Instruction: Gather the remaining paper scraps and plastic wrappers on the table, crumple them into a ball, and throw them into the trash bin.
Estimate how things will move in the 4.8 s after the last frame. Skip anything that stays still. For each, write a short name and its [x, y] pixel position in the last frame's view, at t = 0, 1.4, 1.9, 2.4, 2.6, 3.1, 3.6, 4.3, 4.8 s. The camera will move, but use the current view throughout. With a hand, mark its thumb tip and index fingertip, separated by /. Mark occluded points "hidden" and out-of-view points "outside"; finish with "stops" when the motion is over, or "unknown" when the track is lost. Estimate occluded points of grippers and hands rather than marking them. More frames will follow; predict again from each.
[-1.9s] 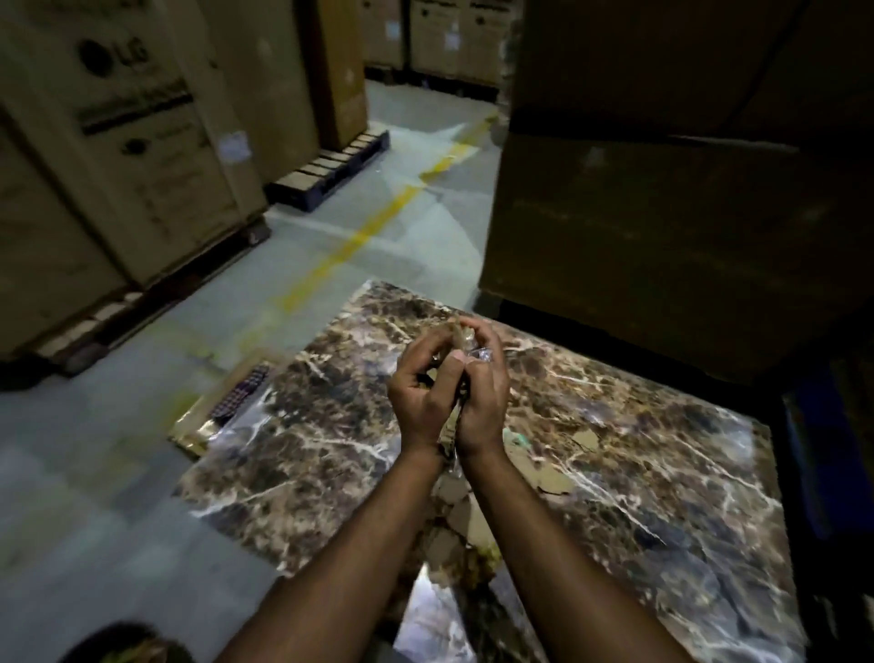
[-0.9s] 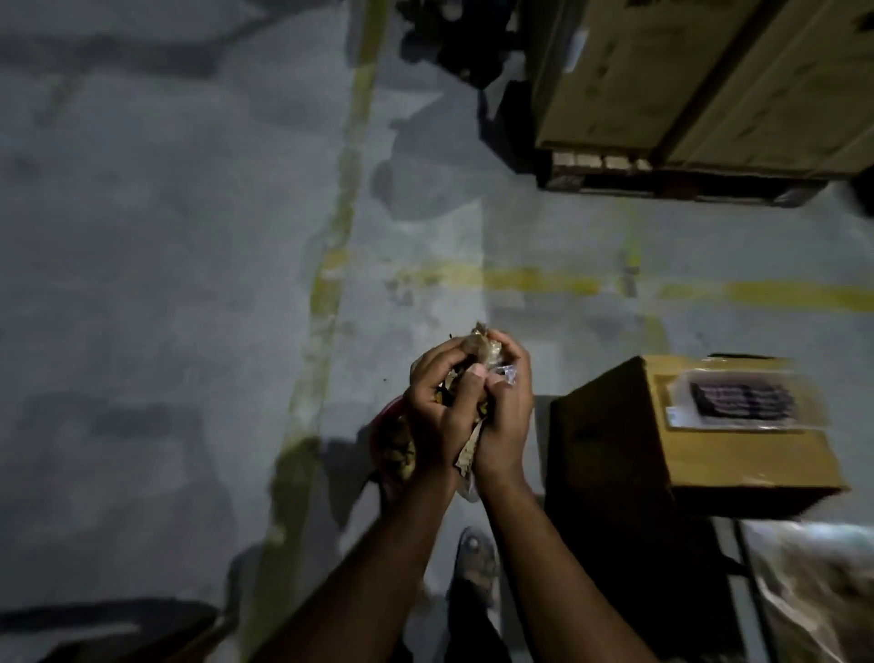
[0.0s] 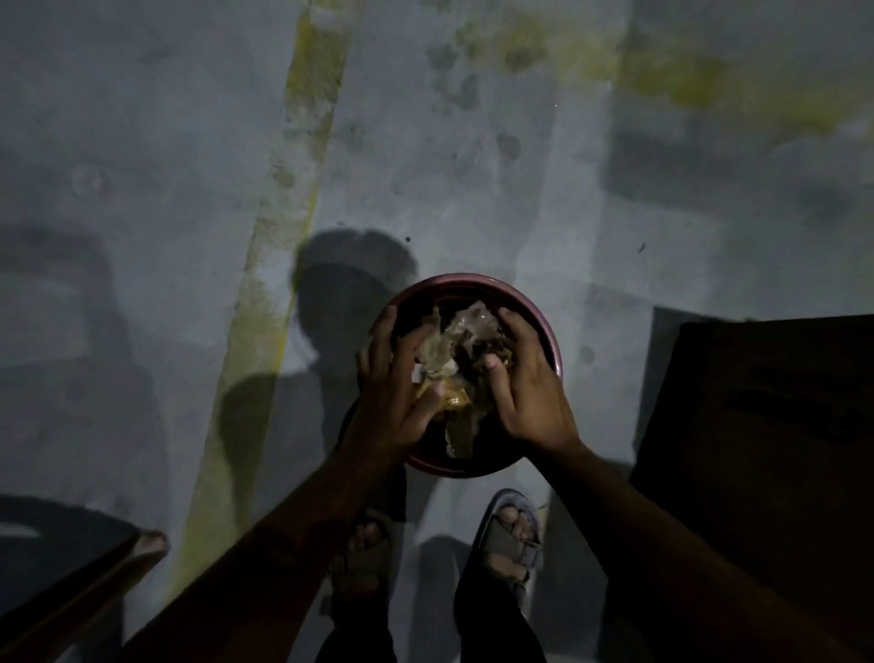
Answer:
left hand: [444, 378]/[429, 325] [453, 433]/[458, 338] unknown
right hand: [491, 354]/[504, 309] [467, 410]/[488, 321] unknown

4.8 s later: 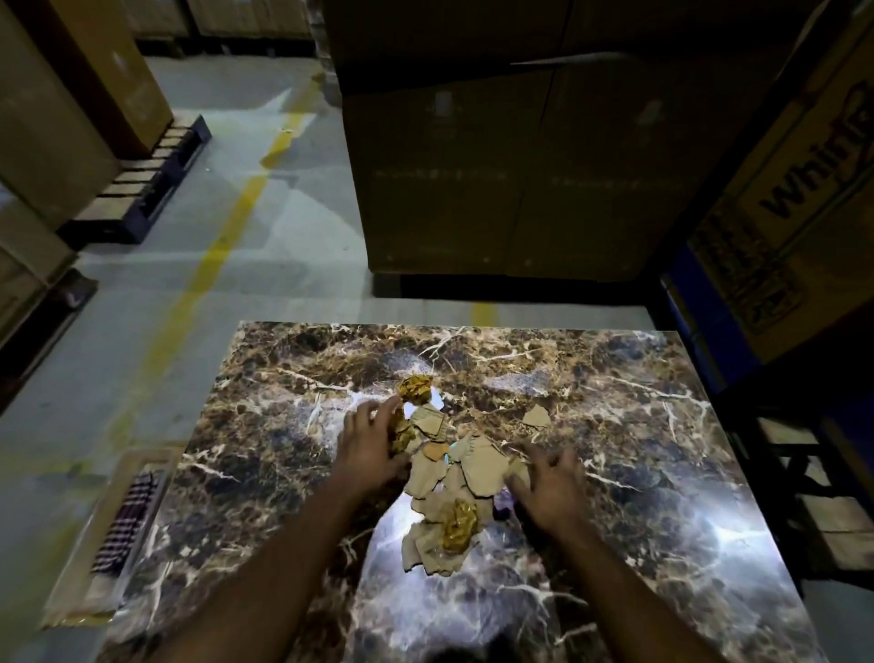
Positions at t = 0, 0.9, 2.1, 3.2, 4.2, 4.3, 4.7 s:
bunch of cardboard scraps and yellow wrappers: [448, 481] [447, 494] [456, 532] [439, 465] [509, 445] [515, 439] [448, 501]
left hand: [409, 456]/[395, 396] [407, 448]/[411, 427] [428, 471]/[425, 438] [431, 442]/[426, 456] [486, 421]/[487, 448] [490, 416]/[491, 444] [461, 505]/[452, 467]
right hand: [506, 472]/[522, 443] [486, 477]/[497, 440] [444, 598]/[512, 492] [436, 477]/[435, 442] [501, 435]/[506, 437] [507, 436]/[514, 437] [461, 458]/[463, 459]

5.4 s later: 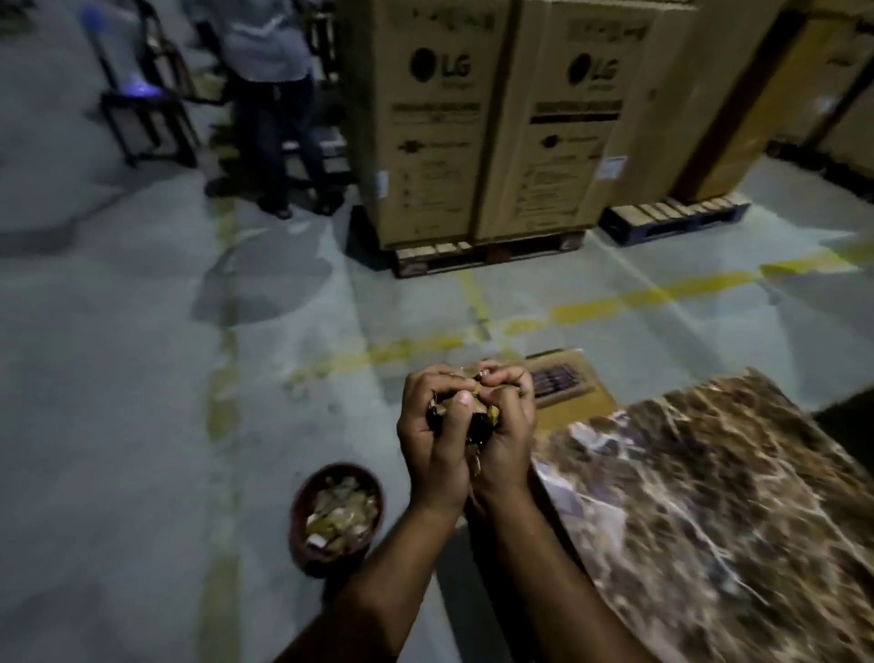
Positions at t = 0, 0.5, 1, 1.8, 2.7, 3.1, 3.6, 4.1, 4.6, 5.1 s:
bunch of cardboard scraps and yellow wrappers: [471, 413] [307, 423] [321, 495] [330, 506] [348, 510] [359, 512] stops
left hand: [463, 385]/[474, 383] [292, 414]/[293, 402] [310, 487]/[305, 478] [340, 525]/[330, 506] [343, 456]/[339, 423] [549, 497]/[550, 445] [823, 653]/[812, 595] outside/[791, 605] outside outside
right hand: [481, 391]/[488, 386] [309, 413]/[314, 401] [330, 474]/[328, 478] [337, 521]/[337, 494] [355, 452]/[364, 424] [562, 498]/[585, 460] outside outside outside outside

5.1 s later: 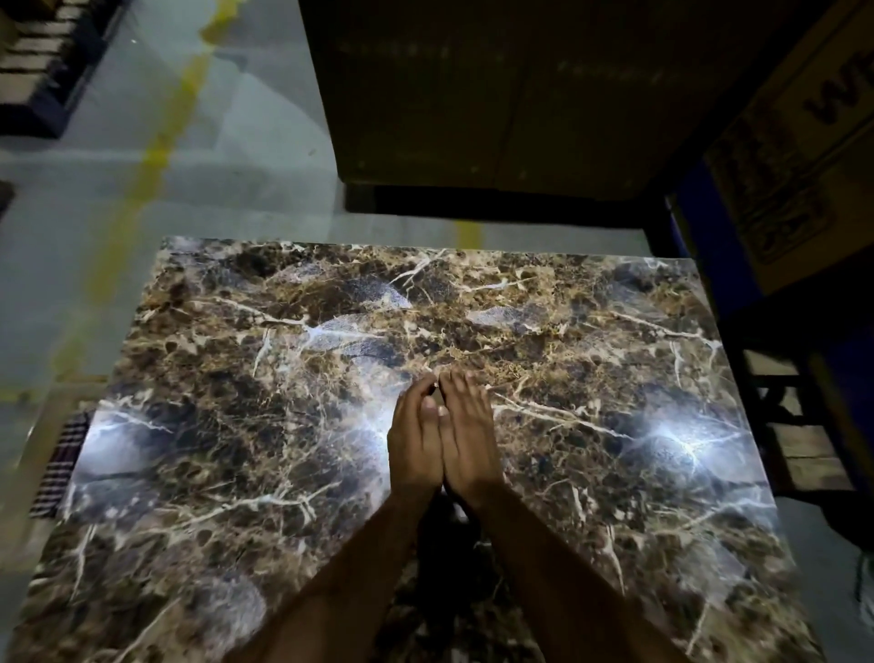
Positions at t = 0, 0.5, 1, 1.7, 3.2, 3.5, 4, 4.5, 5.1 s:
small stack of brown cardboard scraps: [441, 416] [432, 423] [488, 456] [574, 506] outside outside outside outside outside
left hand: [425, 397]/[430, 377] [399, 406]/[412, 391] [421, 447]/[425, 424] [490, 458]/[480, 414] outside outside outside outside outside
right hand: [444, 402]/[446, 371] [414, 450]/[423, 428] [436, 458]/[436, 448] [574, 475]/[579, 508] outside outside outside outside outside

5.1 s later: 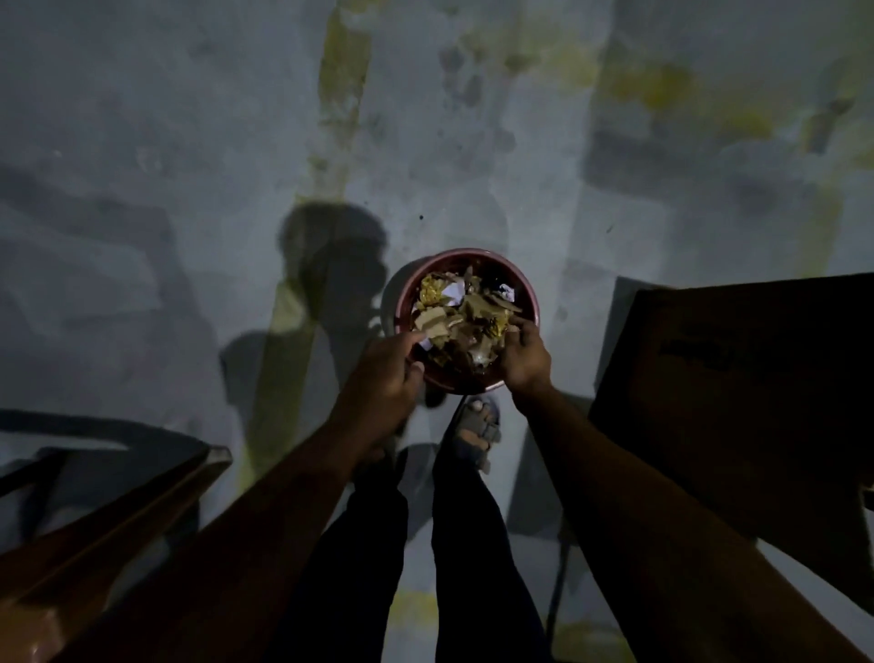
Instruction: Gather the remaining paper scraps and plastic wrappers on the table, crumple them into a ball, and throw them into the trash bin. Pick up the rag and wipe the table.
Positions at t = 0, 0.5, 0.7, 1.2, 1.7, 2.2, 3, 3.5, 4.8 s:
left hand: [418, 366]/[425, 340] [510, 429]/[522, 360] outside/[860, 583] unknown
right hand: [510, 325]/[507, 321] [586, 443]/[578, 399] outside unknown

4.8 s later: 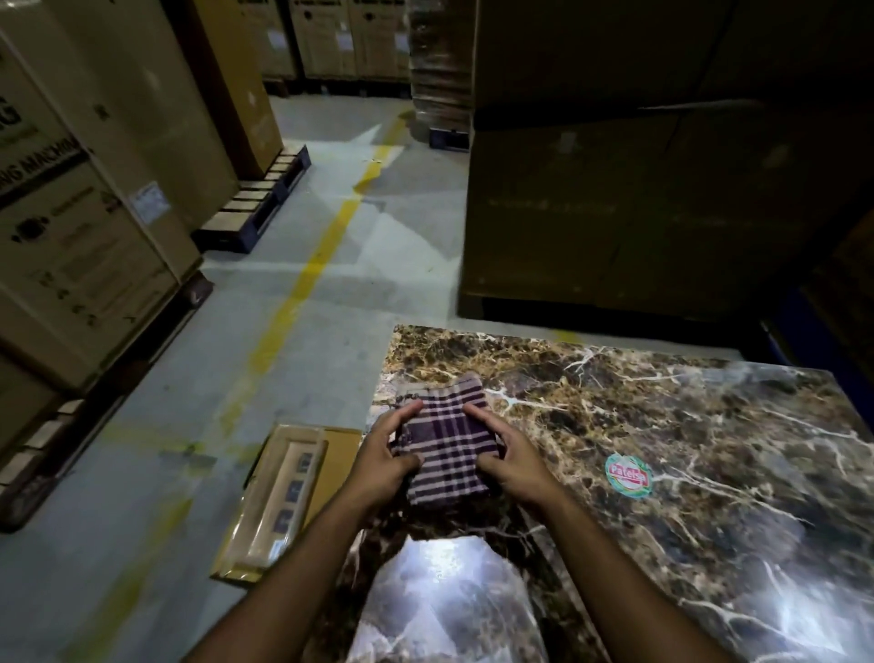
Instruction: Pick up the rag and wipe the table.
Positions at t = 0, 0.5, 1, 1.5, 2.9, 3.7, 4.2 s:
purple and white checkered rag: [444, 442] [451, 388] [444, 353] [418, 349] [428, 408] [417, 448] [404, 456]
left hand: [415, 459]/[425, 402] [387, 429]/[391, 399] [395, 422]/[400, 388] [400, 439]/[396, 418] [389, 494]/[388, 458] [383, 575]/[378, 526] [370, 610]/[370, 556]
right hand: [480, 462]/[463, 405] [448, 394]/[456, 373] [423, 353]/[436, 330] [393, 344]/[406, 321] [404, 411]/[418, 379] [389, 455]/[406, 418] [371, 466]/[388, 427]

